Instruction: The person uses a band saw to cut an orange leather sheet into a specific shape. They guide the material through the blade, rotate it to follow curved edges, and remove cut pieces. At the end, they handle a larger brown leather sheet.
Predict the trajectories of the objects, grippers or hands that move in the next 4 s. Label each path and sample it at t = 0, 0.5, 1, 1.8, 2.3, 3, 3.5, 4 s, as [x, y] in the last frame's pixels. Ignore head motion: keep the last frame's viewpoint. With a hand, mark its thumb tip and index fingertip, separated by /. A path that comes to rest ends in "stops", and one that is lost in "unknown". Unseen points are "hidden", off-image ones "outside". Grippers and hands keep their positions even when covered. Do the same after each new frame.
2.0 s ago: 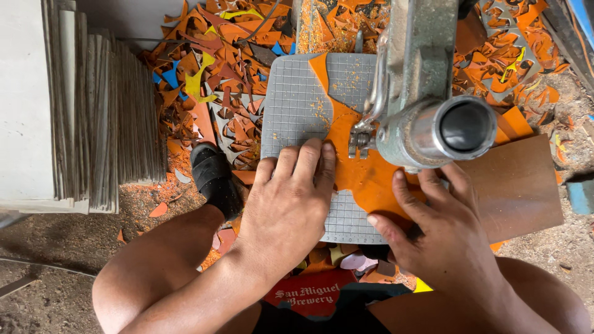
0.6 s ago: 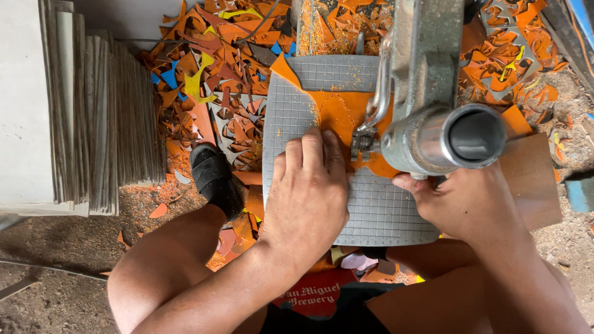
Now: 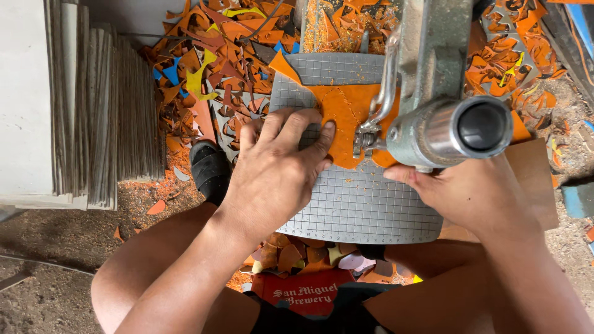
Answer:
orange leather sheet: [348, 116] [349, 108] [349, 101] [362, 80] [367, 88] [413, 189] [398, 191] [393, 182]
small curved orange leather piece: hidden hidden hidden [338, 136] [332, 167] [345, 266] hidden hidden
left hand: [325, 168]/[330, 133] [326, 162]/[331, 126] [335, 165]/[325, 131] [341, 163]/[334, 125] [316, 184]/[314, 149] [343, 284]/[338, 243] [337, 210]/[345, 174] [320, 196]/[345, 160]
right hand: [390, 174]/[407, 151] [387, 166]/[411, 143] [414, 150]/[425, 127] [408, 125]/[419, 103] [395, 161]/[421, 108] [404, 225]/[419, 155] [406, 240]/[393, 168] [407, 231]/[397, 161]

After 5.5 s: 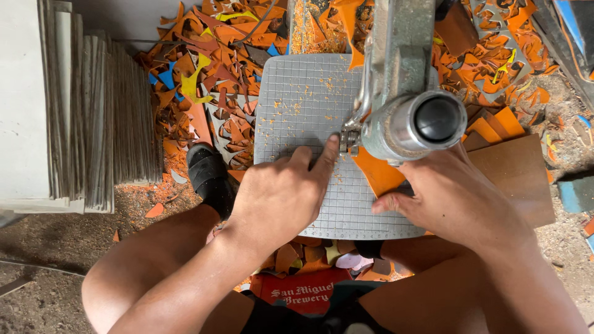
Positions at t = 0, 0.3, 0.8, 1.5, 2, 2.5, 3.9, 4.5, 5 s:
orange leather sheet: [381, 173] [377, 194] [353, 205] [347, 193] [345, 186] [346, 179] [343, 157] [340, 138] [341, 125]
left hand: [312, 174]/[331, 136] [339, 185]/[315, 156] [332, 237]/[310, 188] [348, 234]/[316, 182] [347, 227]/[315, 177] [343, 220]/[314, 167] [337, 196]/[323, 139] [333, 178]/[324, 126] [327, 163]/[325, 118]
right hand: [375, 212]/[378, 143] [384, 247]/[389, 180] [385, 244]/[372, 202] [383, 233]/[372, 192] [384, 226]/[372, 186] [377, 223]/[368, 181] [369, 198]/[368, 160] [358, 186]/[367, 152] [352, 177]/[366, 146]

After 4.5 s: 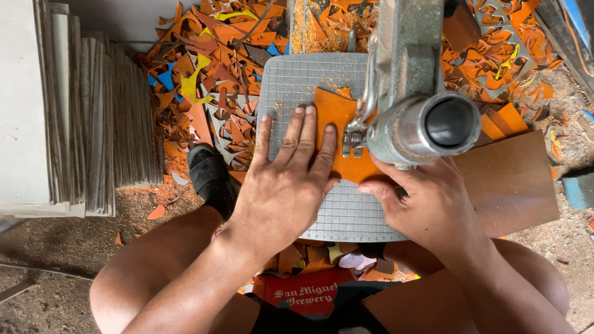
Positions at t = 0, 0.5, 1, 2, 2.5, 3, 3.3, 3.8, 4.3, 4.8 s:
orange leather sheet: [343, 139] [344, 126] [349, 118] [361, 133] [365, 148] [374, 166] [375, 169] [369, 161] [358, 153] [347, 140]
left hand: [336, 180]/[327, 127] [330, 165]/[328, 119] [328, 149]/[331, 109] [339, 123]/[336, 81] [351, 114]/[338, 63] [349, 218]/[331, 184] [338, 213]/[330, 179] [335, 200]/[326, 171] [336, 188]/[322, 167] [335, 176]/[319, 157]
right hand: [362, 187]/[371, 153] [356, 178]/[369, 147] [352, 173]/[367, 149] [397, 176]/[393, 165] [376, 179]/[397, 146] [359, 188]/[389, 131] [368, 189]/[389, 141] [363, 179]/[385, 147] [363, 169]/[386, 150] [366, 157]/[387, 142]

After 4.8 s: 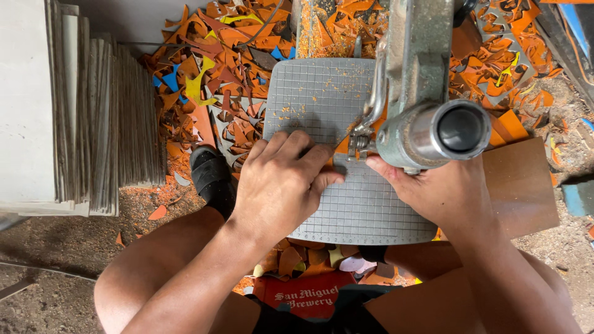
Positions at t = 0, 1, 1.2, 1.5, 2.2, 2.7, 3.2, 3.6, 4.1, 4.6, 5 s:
orange leather sheet: [353, 144] [302, 137] [307, 165] [317, 165] [338, 155] [338, 148] [339, 140] [337, 145] [339, 148] [343, 151] [346, 154]
small curved orange leather piece: hidden [387, 228] [367, 257] hidden hidden hidden hidden hidden hidden hidden hidden
left hand: [341, 180]/[326, 161] [314, 259]/[323, 250] [272, 196]/[303, 172] [294, 206]/[300, 167] [317, 176]/[326, 137] [321, 164]/[336, 123] [322, 162]/[337, 116] [321, 163]/[327, 121] [328, 170]/[325, 129] [335, 173]/[326, 139] [347, 181]/[327, 138]
right hand: [371, 161]/[392, 146] [391, 265]/[406, 256] [368, 237]/[373, 216] [349, 218]/[351, 201] [377, 180]/[383, 173] [377, 172]/[384, 164] [379, 162]/[393, 148] [399, 154]/[409, 136] [388, 134]/[398, 115] [377, 113]/[388, 93] [378, 180]/[386, 159]

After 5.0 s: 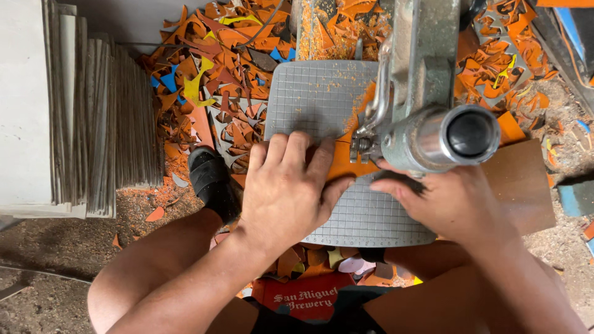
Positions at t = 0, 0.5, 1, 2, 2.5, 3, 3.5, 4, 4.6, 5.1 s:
orange leather sheet: [348, 156] [341, 179] [342, 176] [341, 164] [342, 156] [343, 148] [345, 139] [344, 133] [341, 125] [344, 130]
left hand: [349, 183]/[329, 140] [311, 243]/[328, 179] [305, 210]/[322, 183] [310, 194]/[323, 163] [322, 192]/[326, 156] [325, 183]/[326, 151] [328, 181]/[328, 145] [327, 180]/[326, 143] [336, 176]/[325, 139] [329, 184]/[323, 146]
right hand: [379, 182]/[388, 161] [386, 162]/[387, 149] [383, 159]/[388, 149] [390, 132]/[394, 121] [388, 112]/[391, 101] [398, 104]/[399, 90] [406, 89]/[408, 83] [374, 95]/[381, 81] [382, 154]/[403, 136] [357, 185]/[382, 173]

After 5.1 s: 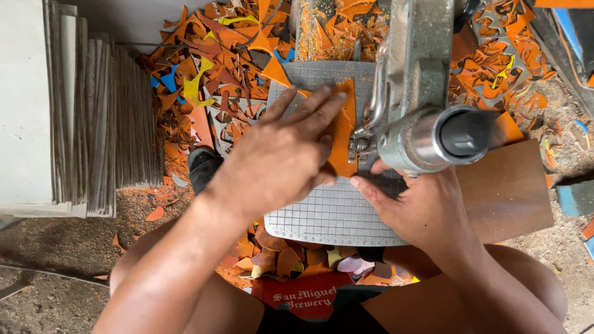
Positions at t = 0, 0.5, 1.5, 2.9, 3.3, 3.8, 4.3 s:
orange leather sheet: [342, 130] [335, 144] [335, 146] [335, 150] [337, 157] [340, 170] [339, 161]
left hand: [326, 184]/[320, 146] [305, 168]/[331, 142] [309, 169]/[332, 115] [324, 177]/[317, 130] [333, 183]/[309, 142] [335, 196]/[313, 164] [335, 184]/[312, 163]
right hand: [355, 185]/[379, 173] [359, 182]/[377, 167] [365, 169]/[379, 159] [381, 181]/[388, 157] [354, 201]/[375, 177] [365, 195]/[368, 180] [363, 186]/[367, 175]

